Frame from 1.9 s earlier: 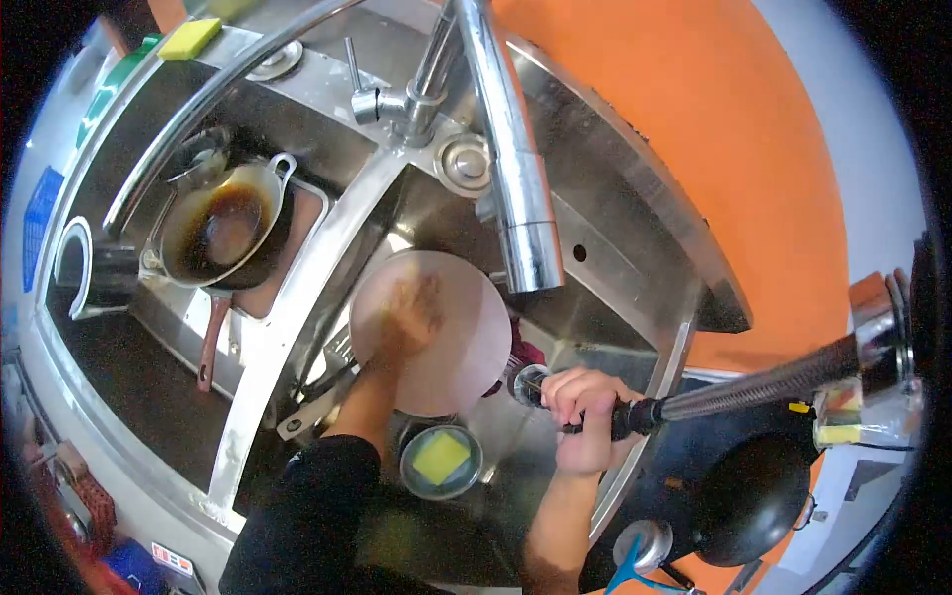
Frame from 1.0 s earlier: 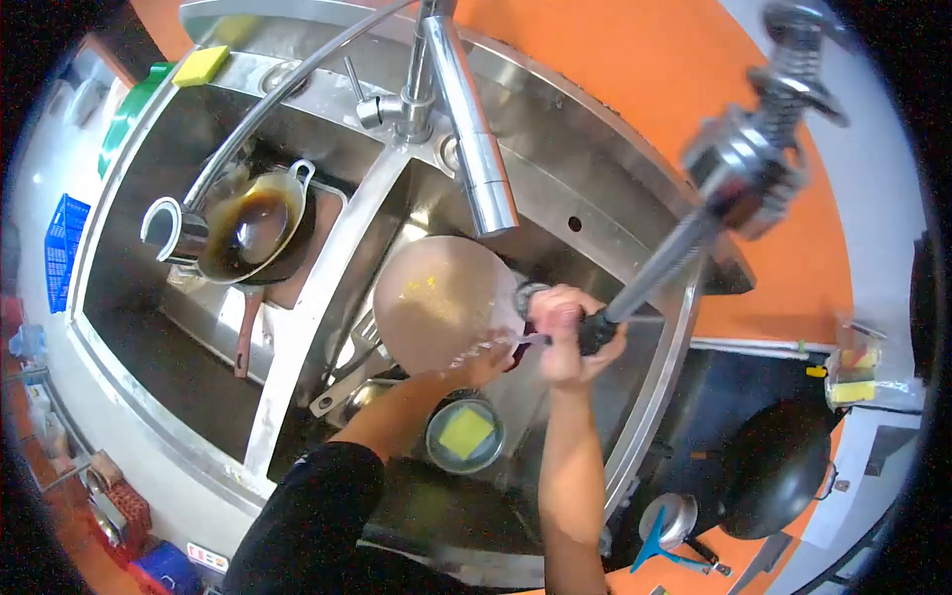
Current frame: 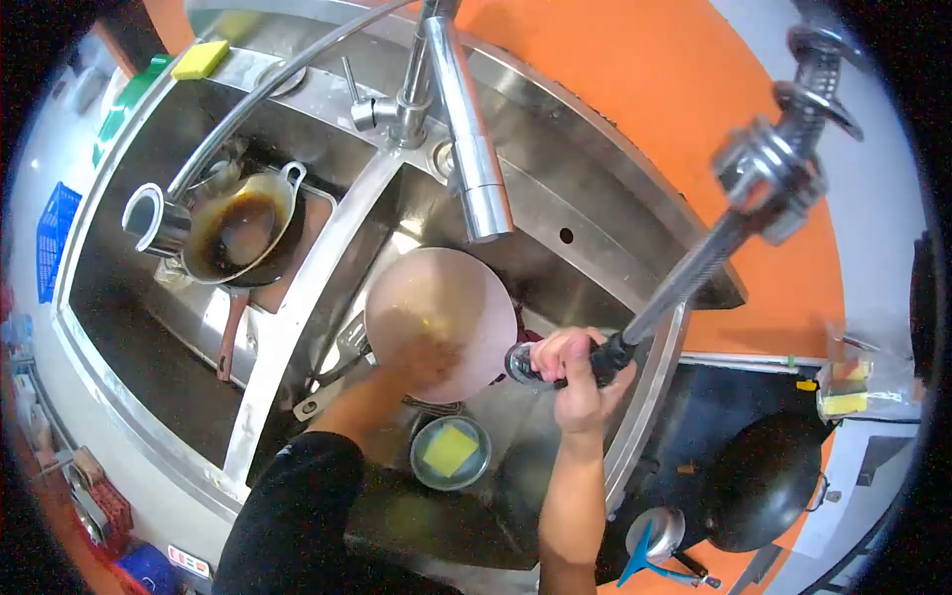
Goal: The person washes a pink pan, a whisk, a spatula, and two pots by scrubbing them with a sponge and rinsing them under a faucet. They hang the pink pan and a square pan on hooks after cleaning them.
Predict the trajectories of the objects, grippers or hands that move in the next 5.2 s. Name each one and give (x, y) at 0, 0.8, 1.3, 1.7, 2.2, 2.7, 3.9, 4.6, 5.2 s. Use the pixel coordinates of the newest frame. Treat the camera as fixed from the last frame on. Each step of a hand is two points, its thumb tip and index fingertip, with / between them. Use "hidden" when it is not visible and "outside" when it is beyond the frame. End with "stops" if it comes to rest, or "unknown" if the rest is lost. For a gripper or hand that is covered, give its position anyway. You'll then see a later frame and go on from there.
pink pan: (440, 324) (440, 324) (452, 335) (469, 346) (443, 362) (467, 410) (82, 445) (78, 411) (138, 443)
faucet spray head on a spring hose: (565, 363) (504, 334) (460, 379) (483, 405) (529, 321) (437, 290) stops
yellow sponge: (449, 451) (449, 451) (449, 451) (449, 451) (449, 451) (457, 449) (473, 448) (39, 428) (194, 457)
left hand: (456, 369)/(456, 342) (375, 376)/(360, 342) (370, 390)/(370, 360) (400, 401)/(396, 393) (407, 397)/(375, 395) (356, 482)/(366, 476) (145, 581)/(150, 574) (101, 529)/(97, 502) (126, 537)/(121, 511)
right hand: (582, 330)/(564, 358) (506, 294)/(493, 326) (474, 345)/(457, 386) (512, 399)/(481, 433) (557, 367)/(575, 340) (438, 454)/(445, 436) (467, 442)/(493, 411) (39, 387)/(37, 366) (195, 441)/(203, 393)

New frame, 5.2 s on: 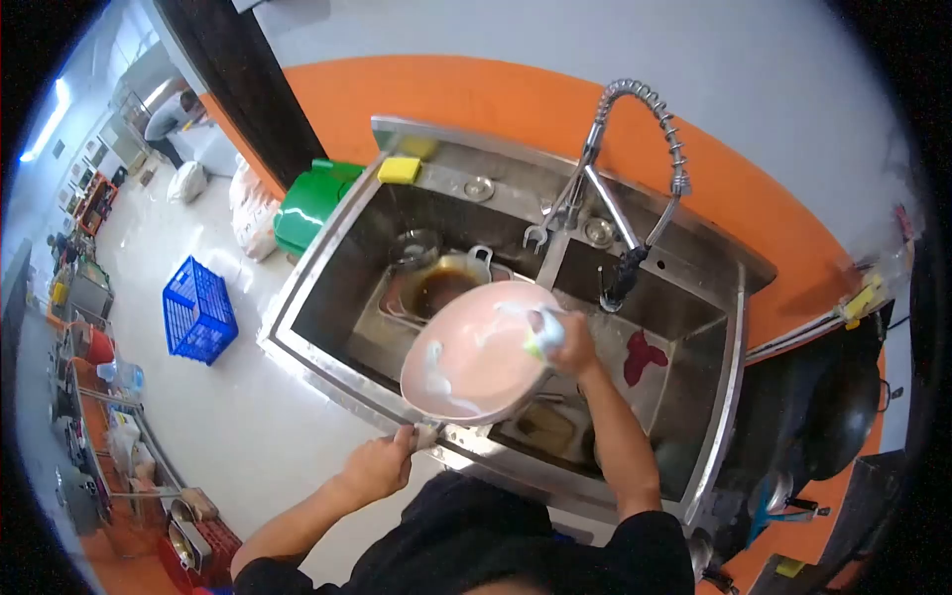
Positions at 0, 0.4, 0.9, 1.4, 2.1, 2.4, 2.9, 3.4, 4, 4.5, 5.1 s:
pink pan: (482, 353) (501, 370) (490, 367) (489, 366) (477, 374) (470, 368) (484, 357) (492, 363) (493, 363) (494, 364) (508, 366)
yellow sponge: (541, 336) (522, 369) (496, 318) (527, 348) (476, 405) (497, 377) (527, 340) (502, 389) (516, 319) (530, 328) (532, 327)
left hand: (403, 454)/(407, 433) (408, 446)/(413, 417) (414, 428)/(402, 408) (408, 422)/(401, 396) (398, 426)/(403, 393) (394, 424)/(401, 392) (410, 426)/(406, 394) (412, 424)/(408, 392) (413, 427)/(410, 395) (411, 427)/(409, 393) (419, 425)/(421, 393)
right hand: (539, 332)/(538, 316) (531, 344)/(543, 336) (499, 353)/(500, 328) (518, 379)/(517, 360) (494, 419)/(489, 397) (510, 387)/(507, 367) (529, 363)/(539, 336) (512, 391)/(515, 375) (515, 361)/(518, 354) (531, 350)/(538, 338) (528, 347)/(537, 344)

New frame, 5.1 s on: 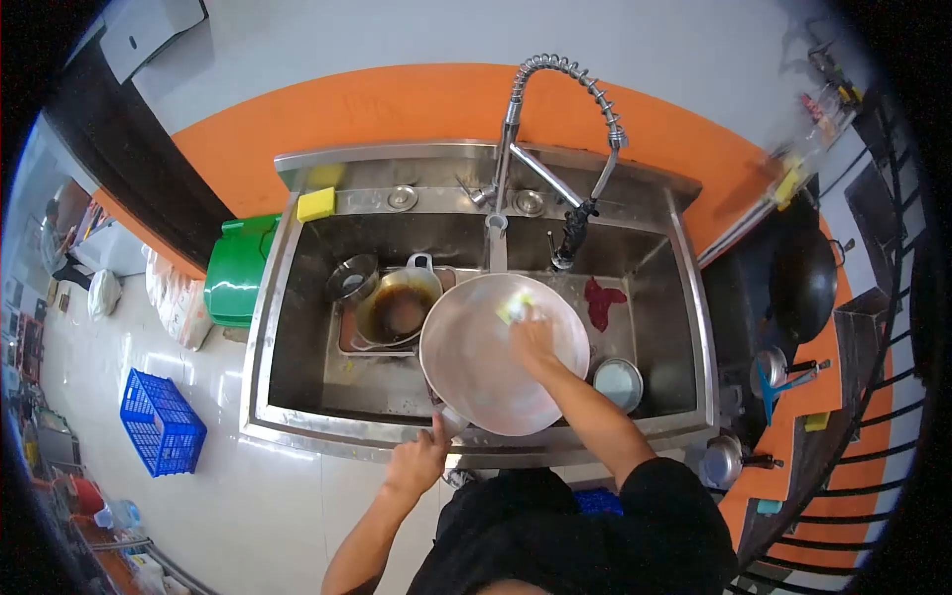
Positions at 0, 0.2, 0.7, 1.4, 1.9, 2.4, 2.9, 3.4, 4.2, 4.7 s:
pink pan: (504, 354) (508, 351) (514, 360) (523, 363) (533, 365) (537, 359) (533, 360) (533, 334) (386, 329) (325, 360)
yellow sponge: (515, 309) (439, 353) (472, 401) (479, 419) (568, 420) (590, 387) (589, 404) (549, 364) (492, 223) (292, 236)
left hand: (446, 443)/(433, 413) (447, 441)/(435, 409) (456, 447)/(443, 414) (469, 452)/(455, 419) (479, 451)/(465, 421) (454, 436)/(451, 402) (556, 438)/(556, 422) (552, 383)/(547, 371) (296, 356)/(300, 339) (262, 391)/(261, 367)
right hand: (510, 330)/(515, 324) (458, 365)/(461, 361) (505, 413)/(501, 399) (492, 434)/(490, 411) (573, 430)/(558, 420) (598, 393)/(594, 388) (590, 409)/(588, 396) (566, 347)/(572, 323) (486, 225)/(473, 215) (308, 254)/(315, 240)

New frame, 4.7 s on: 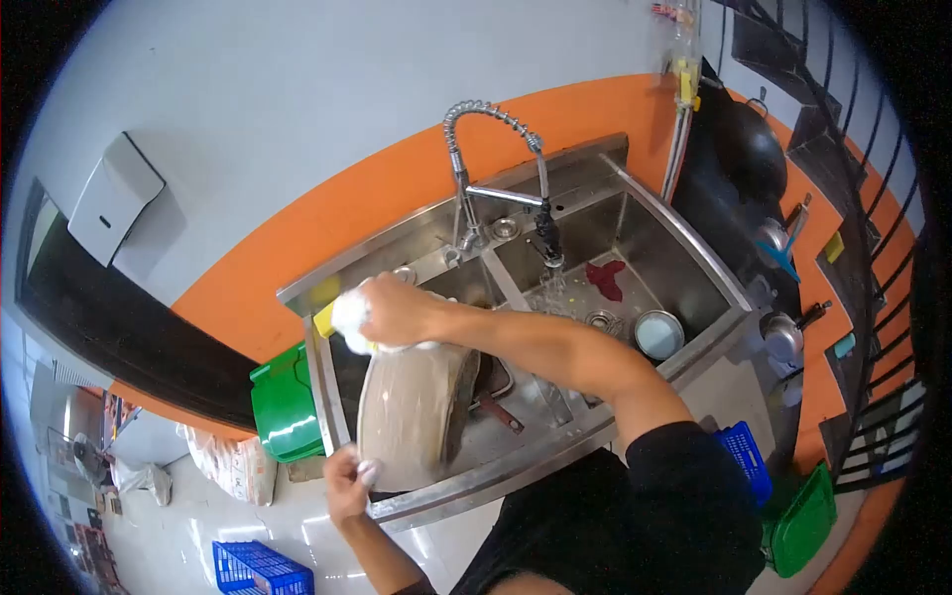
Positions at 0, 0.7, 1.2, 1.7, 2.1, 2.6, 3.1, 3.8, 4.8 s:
pink pan: (416, 412) (424, 393) (405, 386) (420, 392) (426, 425) (420, 440) (440, 435) (484, 405) (539, 367)
faucet spray head on a spring hose: (549, 237) (549, 237) (549, 237) (549, 237) (549, 237) (549, 237) (549, 237) (549, 237) (543, 263)
yellow sponge: (350, 317) (414, 290) (407, 285) (425, 321) (425, 309) (461, 306) (572, 258) (660, 323) hidden
left hand: (373, 464)/(362, 445) (396, 416)/(397, 402) (371, 422)/(366, 410) (418, 439)/(420, 441) (420, 505)/(410, 497) (381, 504)/(387, 484) (397, 487)/(406, 467) (419, 437)/(430, 422) (476, 356)/(486, 349)
right hand: (370, 324)/(369, 314) (423, 300)/(407, 292) (418, 302)/(402, 298) (418, 353)/(412, 347) (423, 315)/(415, 304) (459, 292)/(453, 303) (556, 280)/(561, 266) (654, 316)/(655, 287) (519, 225)/(518, 237)

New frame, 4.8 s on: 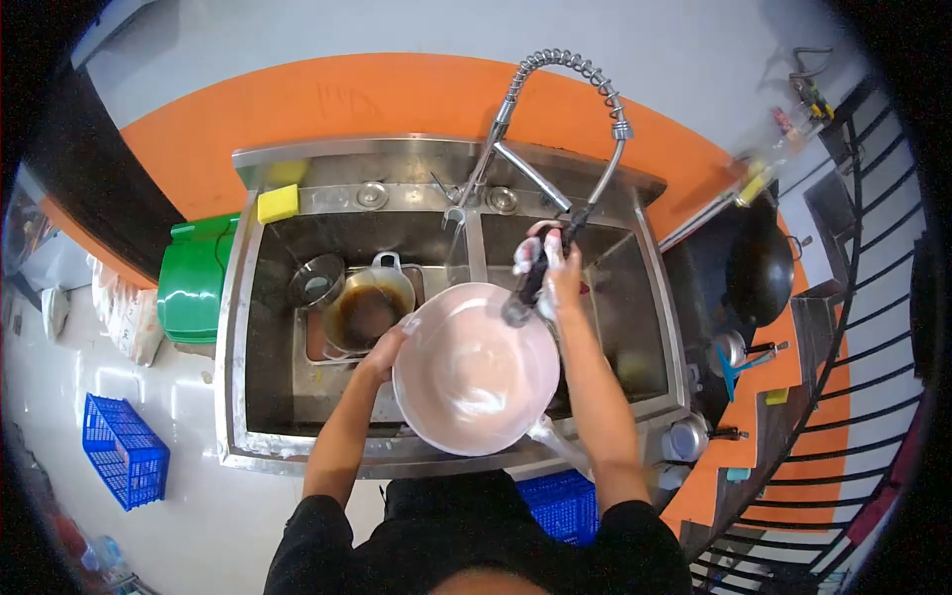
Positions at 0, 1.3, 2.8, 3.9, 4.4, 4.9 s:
pink pan: (476, 369) (479, 369) (479, 369) (481, 369) (559, 335) (539, 295)
faucet spray head on a spring hose: (538, 272) (515, 293) (505, 311) (484, 297) (480, 246) (523, 287)
left hand: (416, 327)/(428, 322) (477, 317)/(487, 316) (529, 266)/(523, 273) (510, 269)/(496, 277) (499, 214)/(496, 234) (522, 247)/(525, 263)
right hand: (545, 227)/(534, 237) (538, 245)/(518, 261) (511, 327)/(501, 326) (551, 461)/(562, 448) (613, 437)/(611, 433) (543, 357)/(548, 352)

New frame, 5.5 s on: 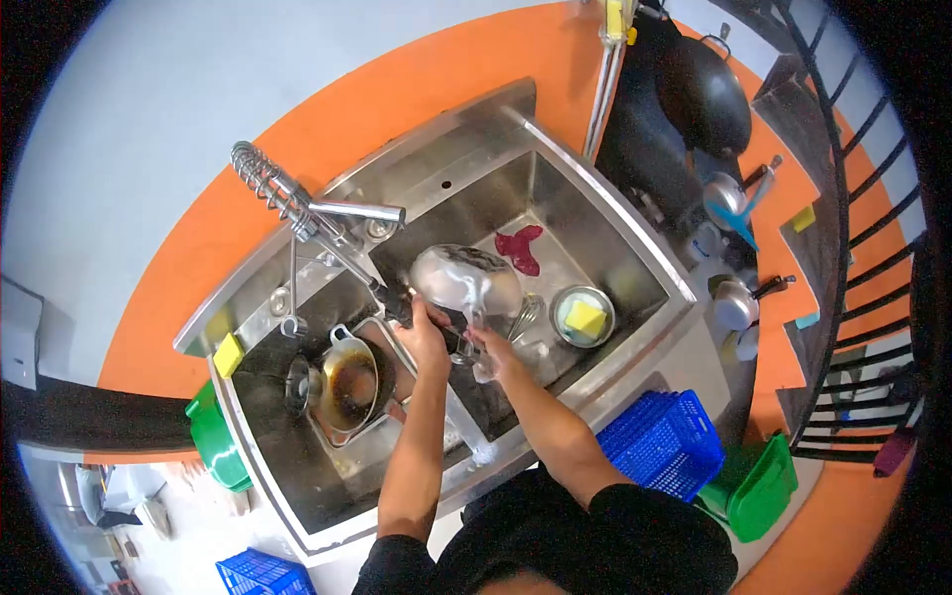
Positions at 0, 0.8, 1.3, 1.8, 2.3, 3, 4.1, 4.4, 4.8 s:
pink pan: (466, 284) (478, 294) (483, 295) (484, 296) (476, 302) (476, 303) (467, 302) (478, 307) (483, 283)
faucet spray head on a spring hose: (424, 323) (425, 281) (430, 303) (411, 255) (406, 249) (384, 274) (365, 284) (375, 293) (424, 338)
left hand: (413, 289)/(424, 310) (419, 247)/(425, 263) (421, 268)/(428, 287) (397, 228)/(411, 247) (395, 218)/(405, 234) (379, 245)/(387, 262) (348, 255)/(355, 270) (345, 267)/(356, 283) (391, 304)/(404, 324)
right hand: (472, 324)/(467, 326) (482, 349)/(478, 352) (483, 337)/(477, 346) (478, 349)/(487, 360) (498, 386)/(509, 383) (500, 389)/(511, 385) (520, 359)/(514, 373) (535, 365)/(530, 380) (477, 321)/(475, 328)

